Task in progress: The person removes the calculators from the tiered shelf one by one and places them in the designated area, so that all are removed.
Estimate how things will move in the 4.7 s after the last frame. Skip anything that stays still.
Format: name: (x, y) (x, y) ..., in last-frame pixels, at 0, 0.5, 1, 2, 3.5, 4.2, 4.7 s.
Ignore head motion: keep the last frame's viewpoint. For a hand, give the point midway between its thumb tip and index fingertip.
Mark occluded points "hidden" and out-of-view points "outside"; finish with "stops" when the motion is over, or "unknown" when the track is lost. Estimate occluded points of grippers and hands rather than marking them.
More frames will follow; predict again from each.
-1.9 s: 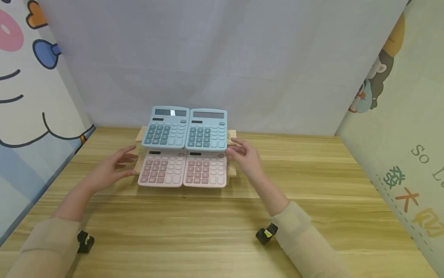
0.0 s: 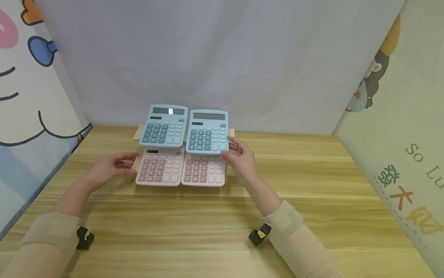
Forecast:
light blue calculator: (207, 131) (211, 131) (218, 131) (255, 122) (271, 139) (268, 143) (266, 145)
right hand: (222, 144) (226, 144) (234, 143) (270, 136) (280, 147) (278, 150) (275, 153)

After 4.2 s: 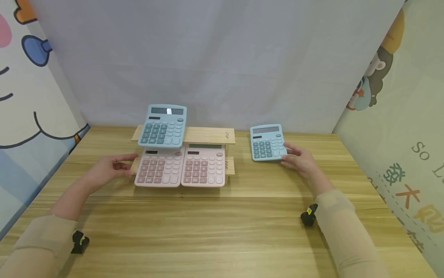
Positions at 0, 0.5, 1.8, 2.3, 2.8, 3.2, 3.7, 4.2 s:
right hand: (277, 150) (275, 152) (278, 147) (275, 135) (264, 130) (252, 127) (230, 130) (206, 135)

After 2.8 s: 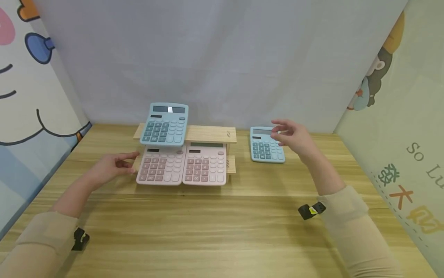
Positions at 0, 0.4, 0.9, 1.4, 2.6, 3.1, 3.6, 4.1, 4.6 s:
right hand: (266, 129) (254, 126) (231, 129) (208, 134) (184, 139) stops

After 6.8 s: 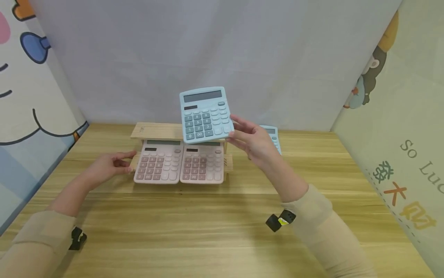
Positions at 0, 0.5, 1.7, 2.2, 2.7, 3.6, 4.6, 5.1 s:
light blue calculator: (206, 115) (231, 110) (288, 114) (297, 123) (300, 130) (298, 143) stops
right hand: (226, 125) (250, 123) (301, 127) (308, 135) (309, 141) (307, 150) (306, 152) (305, 153)

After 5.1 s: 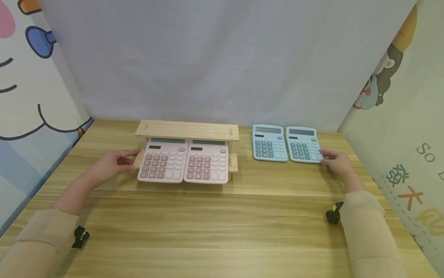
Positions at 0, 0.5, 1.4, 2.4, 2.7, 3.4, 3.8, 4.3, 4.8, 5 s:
right hand: (312, 154) (312, 152) (304, 142) (274, 143) (261, 152) (235, 167) (228, 168) (223, 168) stops

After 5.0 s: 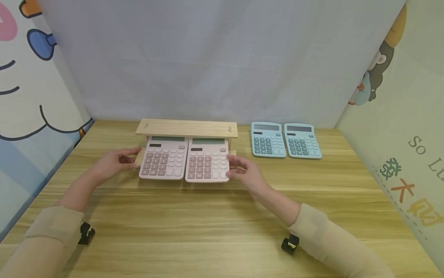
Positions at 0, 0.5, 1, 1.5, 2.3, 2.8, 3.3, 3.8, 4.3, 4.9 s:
pink calculator: (207, 160) (210, 163) (211, 165) (216, 164) (240, 158) (259, 156) (271, 157) (274, 161) stops
right hand: (224, 164) (225, 167) (227, 170) (233, 168) (256, 163) (273, 161) (283, 162) (286, 165) stops

